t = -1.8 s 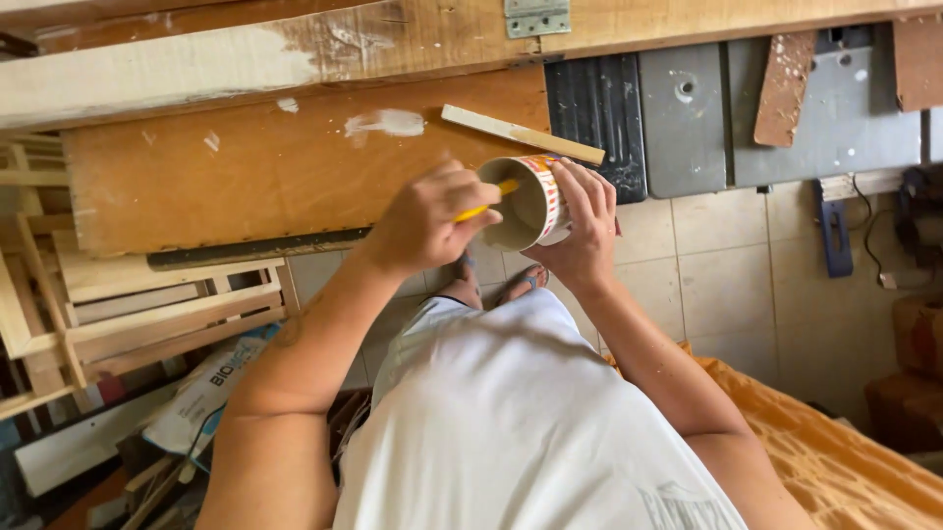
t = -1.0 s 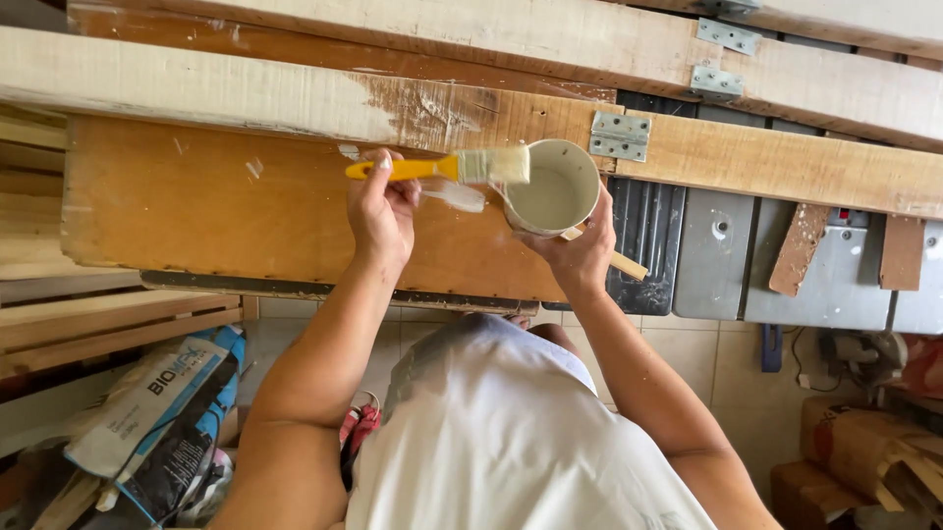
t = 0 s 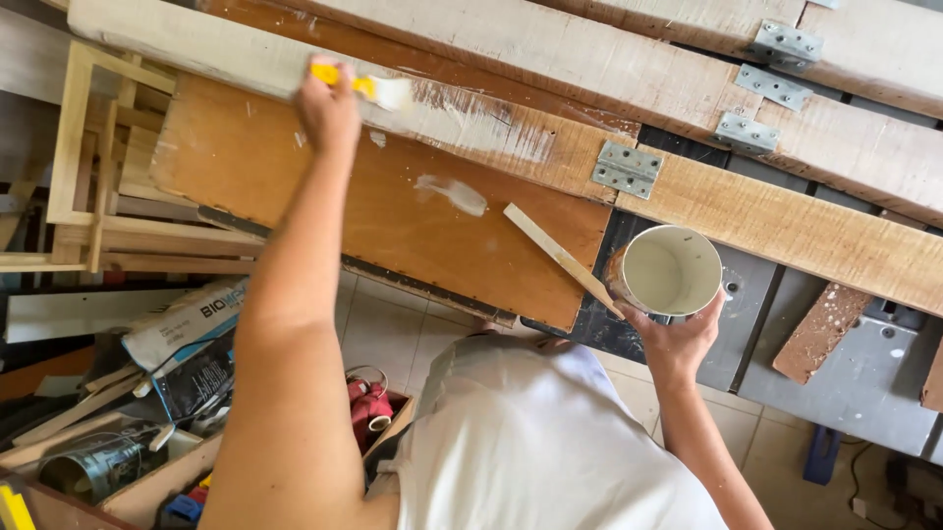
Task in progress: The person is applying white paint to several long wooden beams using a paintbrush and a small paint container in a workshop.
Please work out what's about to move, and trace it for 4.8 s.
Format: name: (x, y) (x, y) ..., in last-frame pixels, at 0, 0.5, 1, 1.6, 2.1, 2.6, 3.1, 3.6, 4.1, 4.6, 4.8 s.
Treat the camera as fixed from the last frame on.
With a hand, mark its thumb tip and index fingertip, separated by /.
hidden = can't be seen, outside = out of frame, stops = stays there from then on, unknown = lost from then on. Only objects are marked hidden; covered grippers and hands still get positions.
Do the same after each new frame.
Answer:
yellow-handled paintbrush: (362, 85) (531, 119) (495, 118) (391, 88) (413, 91) (549, 144) (577, 271) (554, 240) (506, 161) (541, 170) (475, 117)
small paint can: (667, 274) (652, 272) (651, 281) (653, 281) (660, 279) (649, 275) (616, 281) (609, 263) (641, 250) (672, 278) (679, 284)
left hand: (353, 67)/(351, 69) (523, 96)/(524, 97) (484, 98)/(490, 114) (383, 61)/(382, 73) (408, 58)/(409, 70) (537, 114)/(538, 123) (574, 274)/(576, 267) (552, 231)/(554, 229) (481, 140)/(482, 143) (527, 142)/(526, 150) (474, 94)/(472, 103)
right hand: (622, 302)/(708, 276) (607, 299)/(695, 269) (606, 305)/(693, 280) (608, 304)/(697, 280) (614, 303)/(703, 283) (607, 300)/(697, 276) (590, 295)/(669, 260) (580, 290)/(658, 253) (600, 282)/(690, 250) (624, 303)/(720, 279) (631, 309)/(727, 288)

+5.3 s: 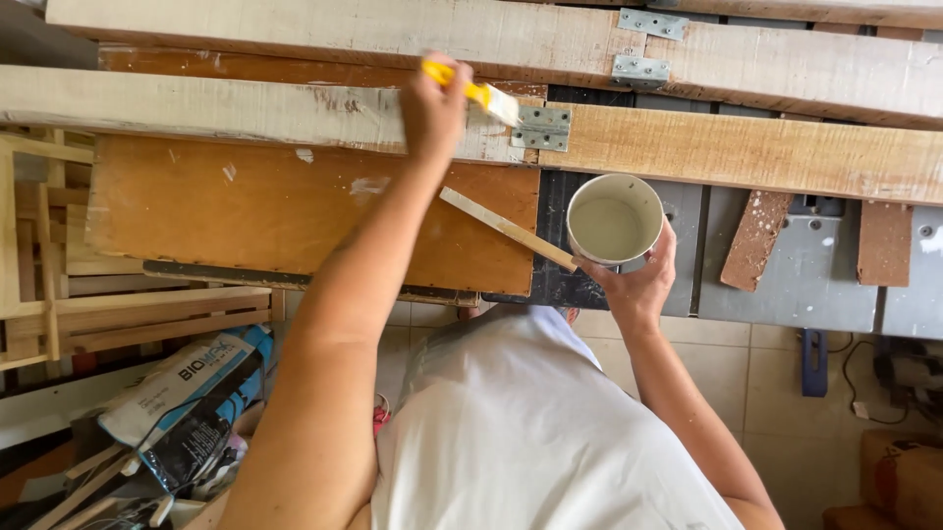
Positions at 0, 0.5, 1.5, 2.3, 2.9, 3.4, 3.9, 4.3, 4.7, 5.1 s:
yellow-handled paintbrush: (471, 90) (485, 113) (490, 151) (501, 84) (480, 112) (397, 149) (350, 146) (303, 156) (394, 162) (317, 143)
small paint can: (614, 221) (627, 227) (634, 239) (640, 248) (610, 241) (602, 237) (592, 235) stops
left hand: (445, 61)/(446, 66) (482, 96)/(478, 103) (495, 151)/(493, 153) (479, 51)/(478, 57) (462, 96)/(464, 101) (395, 143)/(389, 139) (367, 164)/(359, 160) (308, 165)/(303, 162) (383, 165)/(378, 164) (327, 160)/(321, 154)
right hand: (580, 258)/(661, 214) (591, 260)/(671, 218) (595, 273)/(680, 229) (601, 283)/(685, 242) (576, 274)/(655, 230) (570, 276)/(647, 224) (561, 277)/(636, 226) stops

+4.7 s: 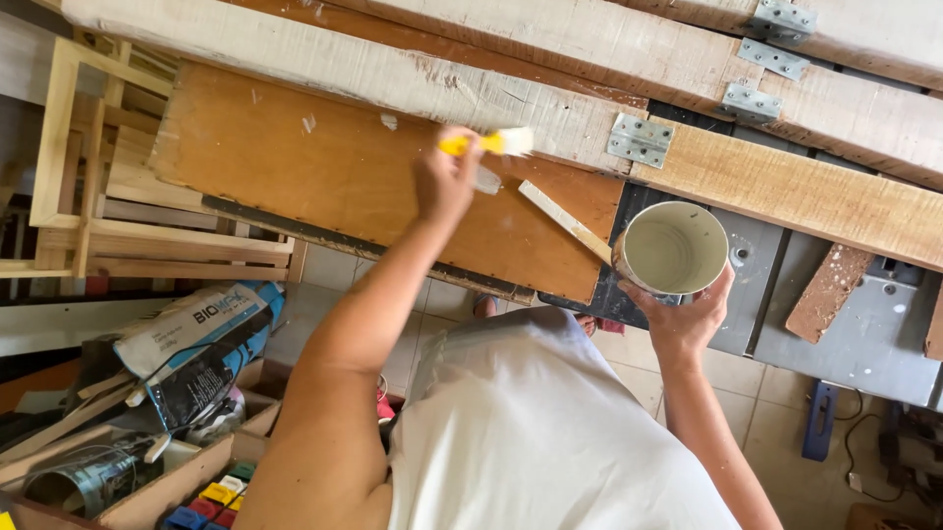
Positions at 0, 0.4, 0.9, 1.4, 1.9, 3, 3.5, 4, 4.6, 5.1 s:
yellow-handled paintbrush: (486, 143) (411, 109) (364, 110) (443, 139) (486, 155) (463, 98) (307, 87) (416, 84) (604, 195) (693, 334)
small paint can: (672, 252) (672, 253) (668, 251) (658, 242) (648, 239) (633, 244) (625, 244) (627, 242) (706, 287) (701, 313)
left hand: (475, 144)/(470, 141) (417, 128)/(412, 121) (368, 119)/(364, 112) (431, 144)/(429, 141) (475, 161)/(472, 154) (459, 128)/(467, 115) (306, 90)/(301, 86) (435, 109)/(436, 107) (588, 209)/(584, 203) (702, 339)/(690, 342)
right hand: (627, 283)/(721, 244) (630, 288)/(721, 251) (627, 286)/(719, 244) (617, 279)/(705, 233) (607, 274)/(695, 227) (592, 271)/(675, 233) (585, 277)/(668, 234) (587, 276)/(667, 239) (671, 309)/(760, 273) (672, 328)/(760, 306)

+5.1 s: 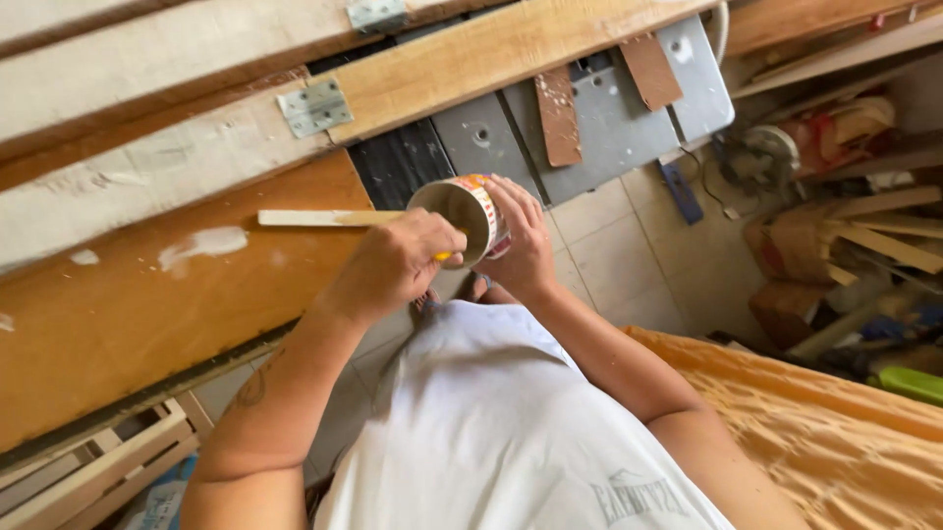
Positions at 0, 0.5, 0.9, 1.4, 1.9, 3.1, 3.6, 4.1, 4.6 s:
yellow-handled paintbrush: (449, 249) (516, 104) (487, 52) (428, 75) (410, 59) outside (577, 11) (586, 16) (493, 33)
small paint can: (460, 221) (569, 108) (610, 39) (680, 68) (705, 49) (741, 4) outside outside outside
left hand: (458, 247)/(454, 257) (487, 94)/(483, 94) (451, 58)/(441, 67) (440, 76)/(438, 72) (402, 45)/(406, 42) outside (552, 13)/(540, 23) (587, 41)/(604, 15) (491, 29)/(497, 19)
right hand: (455, 248)/(489, 183) (553, 161)/(609, 76) (601, 102)/(648, 12) (663, 122)/(708, 44) (685, 96)/(732, 31) (726, 45)/outside (690, 44)/outside (751, 19)/outside outside

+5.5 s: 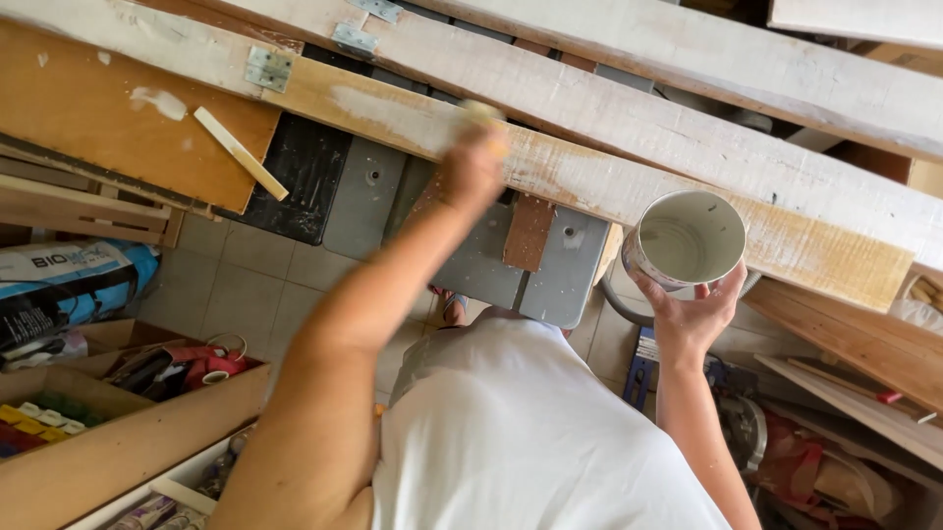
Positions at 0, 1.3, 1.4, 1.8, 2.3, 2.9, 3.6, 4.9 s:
yellow-handled paintbrush: (488, 130) (248, 93) (321, 123) (309, 114) (457, 222) (396, 140) (336, 128) (285, 71)
small paint can: (687, 241) (608, 215) (603, 212) (566, 205) (493, 209) (489, 164) (526, 201) (560, 222)
left hand: (492, 142)/(497, 136) (238, 87)/(235, 85) (328, 132)/(326, 129) (313, 118)/(304, 114) (463, 216)/(456, 225) (358, 129)/(353, 126) (322, 121)/(317, 119) (279, 52)/(271, 51)
right hand: (633, 271)/(752, 240) (567, 242)/(655, 210) (562, 241)/(646, 209) (543, 247)/(619, 197) (485, 236)/(514, 166) (470, 209)/(531, 146) (494, 245)/(569, 187) (521, 256)/(606, 205)

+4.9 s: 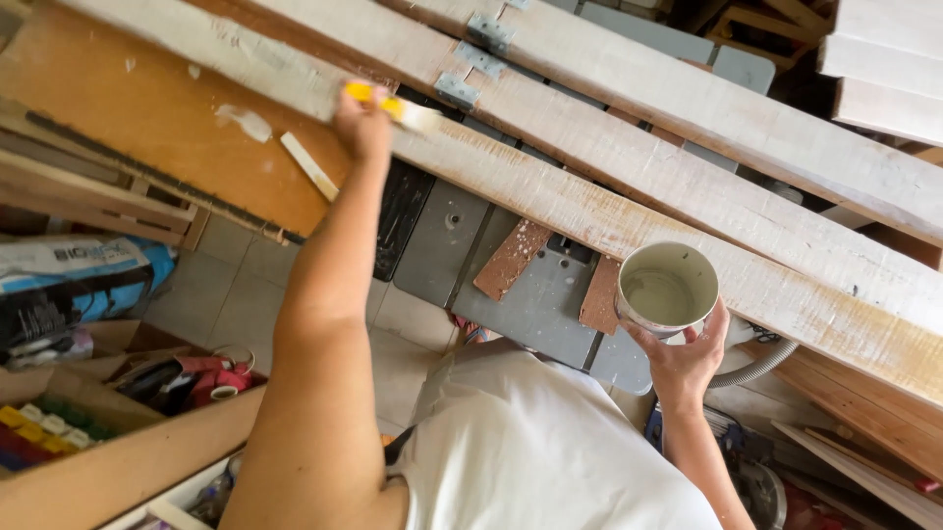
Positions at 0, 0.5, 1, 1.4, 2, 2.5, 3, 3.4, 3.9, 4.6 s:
yellow-handled paintbrush: (390, 106) (525, 160) (525, 209) (346, 130) (528, 194) (539, 209) (785, 357) (750, 367) (675, 329) (837, 307)
small paint can: (666, 290) (671, 286) (671, 284) (661, 282) (671, 285) (728, 335) (767, 347) (749, 358) (729, 347) outside
left hand: (389, 88)/(381, 86) (518, 148)/(517, 144) (534, 224)/(535, 224) (338, 126)/(331, 123) (522, 193)/(525, 191) (545, 225)/(542, 227) (777, 374)/(783, 380) (749, 386)/(753, 386) (679, 323)/(677, 315) (834, 289)/(834, 288)
right hand: (622, 319)/(716, 279) (628, 320)/(723, 281) (629, 320)/(721, 281) (617, 318)/(710, 273) (624, 318)/(719, 281) (688, 351)/(787, 333) (735, 363)/(821, 332) (725, 375)/(805, 345) (713, 367)/(791, 345) (923, 463)/outside

